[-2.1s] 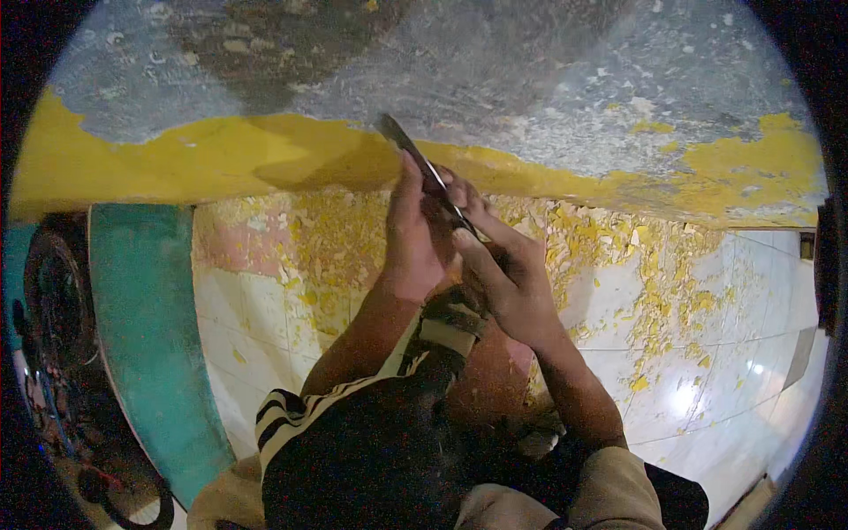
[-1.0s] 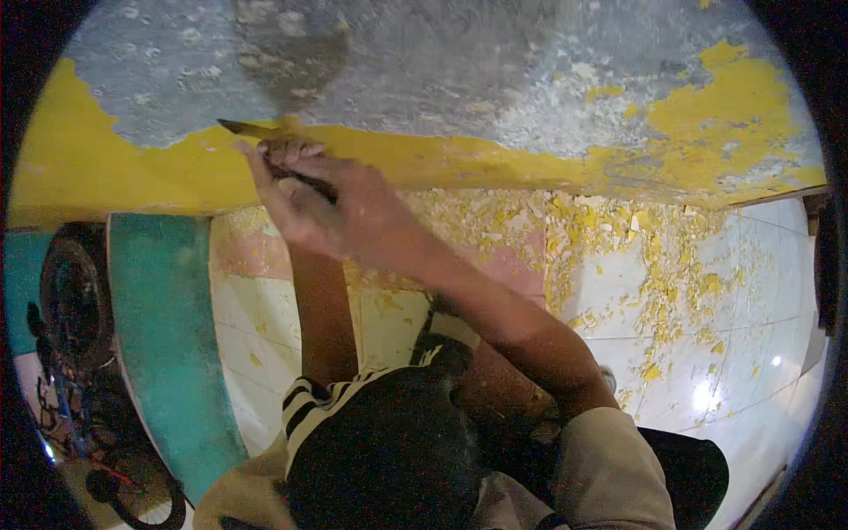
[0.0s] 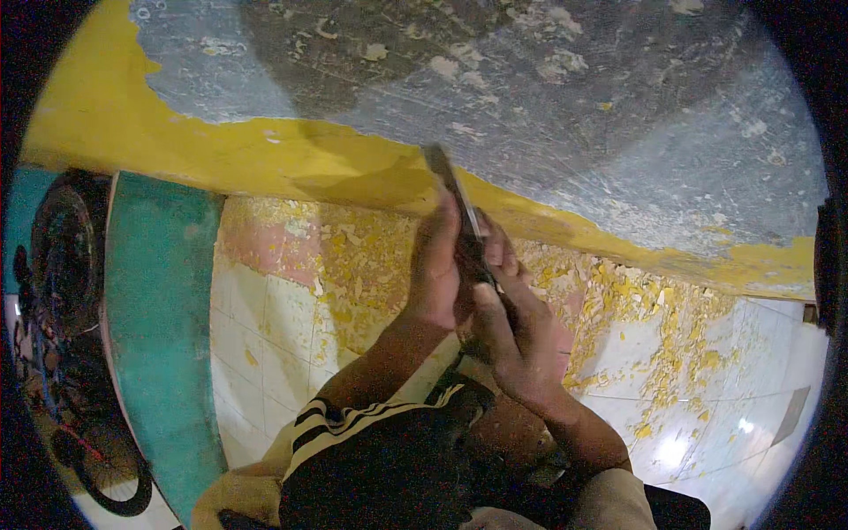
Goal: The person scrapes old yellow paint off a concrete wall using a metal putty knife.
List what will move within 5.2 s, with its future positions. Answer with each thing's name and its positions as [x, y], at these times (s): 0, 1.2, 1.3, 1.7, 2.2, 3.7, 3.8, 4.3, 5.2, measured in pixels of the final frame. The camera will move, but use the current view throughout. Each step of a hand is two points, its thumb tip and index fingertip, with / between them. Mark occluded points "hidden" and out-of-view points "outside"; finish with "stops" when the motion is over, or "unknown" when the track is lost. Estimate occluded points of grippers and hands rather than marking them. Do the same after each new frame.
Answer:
metal putty knife with black handle: [466, 223] [416, 213] [392, 221] [354, 220] [314, 160] [448, 235] [519, 258] [548, 266] [513, 256]
left hand: [430, 194]/[471, 227] [375, 180]/[417, 208] [342, 175]/[384, 196] [313, 172]/[337, 187] [271, 142]/[308, 154] [389, 205]/[427, 200] [468, 218]/[510, 239] [530, 227]/[557, 269] [488, 208]/[523, 259]
right hand: [474, 294]/[469, 265] [432, 289]/[425, 260] [407, 278]/[404, 250] [363, 285]/[365, 236] [349, 220]/[344, 180] [466, 282]/[457, 243] [523, 313]/[518, 282] [552, 310]/[552, 303] [514, 299]/[519, 270]

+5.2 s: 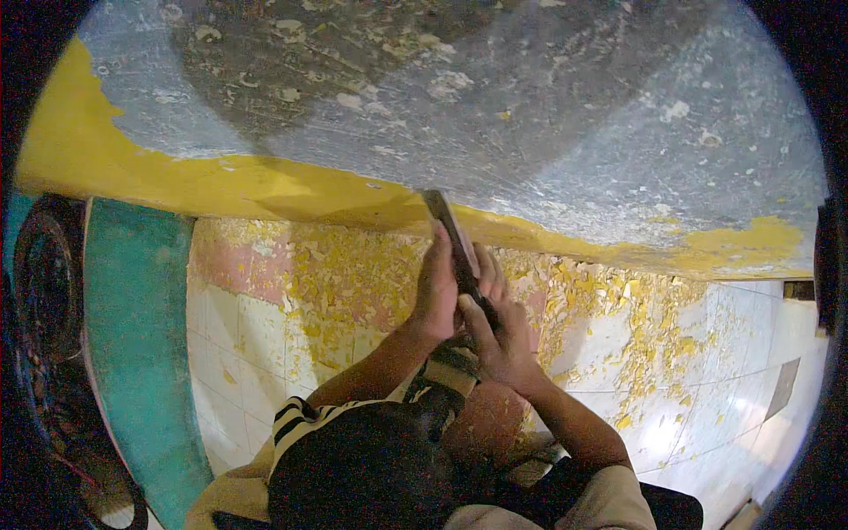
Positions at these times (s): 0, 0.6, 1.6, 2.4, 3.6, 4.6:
metal putty knife with black handle: [462, 262] [448, 268] [361, 229] [318, 208] [343, 223] [269, 202]
left hand: [433, 219]/[471, 265] [418, 225]/[452, 272] [326, 192]/[360, 215] [290, 178]/[326, 198] [297, 188]/[329, 214] [228, 173]/[260, 191]
right hand: [468, 304]/[472, 276] [453, 307]/[458, 295] [383, 269]/[389, 257] [364, 253]/[364, 236] [367, 289]/[364, 254] [310, 254]/[303, 222]

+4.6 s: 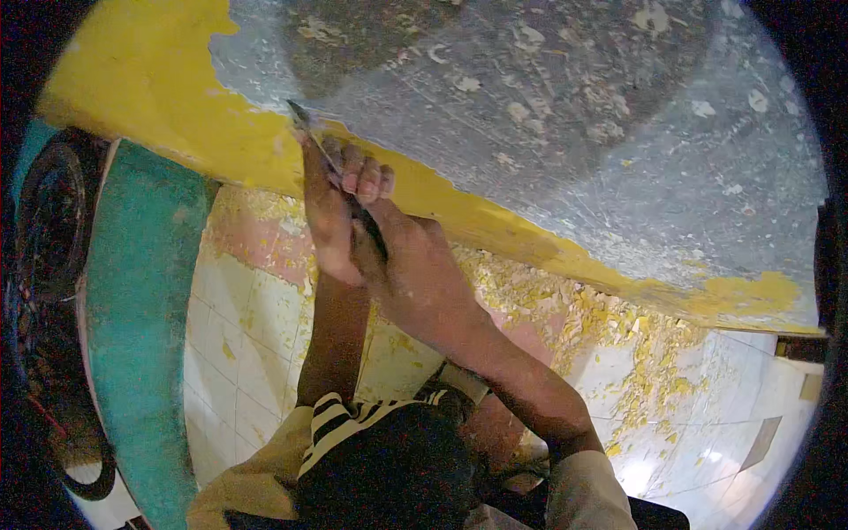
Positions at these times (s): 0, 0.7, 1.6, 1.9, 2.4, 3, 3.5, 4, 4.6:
metal putty knife with black handle: [338, 182] [328, 186] [337, 188] [344, 190] [323, 180] [246, 147] [266, 152] [265, 144] [470, 247]
yellow paint flake: hidden hidden hidden hidden hidden hidden hidden [224, 95] [419, 200]
left hand: [296, 142]/[329, 168] [306, 151]/[332, 171] [302, 143]/[340, 167] [307, 145]/[338, 172] [290, 142]/[322, 176] [216, 112]/[260, 136] [232, 118]/[274, 139] [220, 113]/[262, 142] [451, 207]/[467, 234]
right hand: [372, 243]/[371, 210] [356, 256]/[355, 217] [363, 259]/[367, 212] [359, 262]/[365, 210] [341, 256]/[346, 198] [286, 209]/[285, 144] [296, 226]/[297, 157] [291, 215]/[289, 146] [473, 308]/[460, 264]

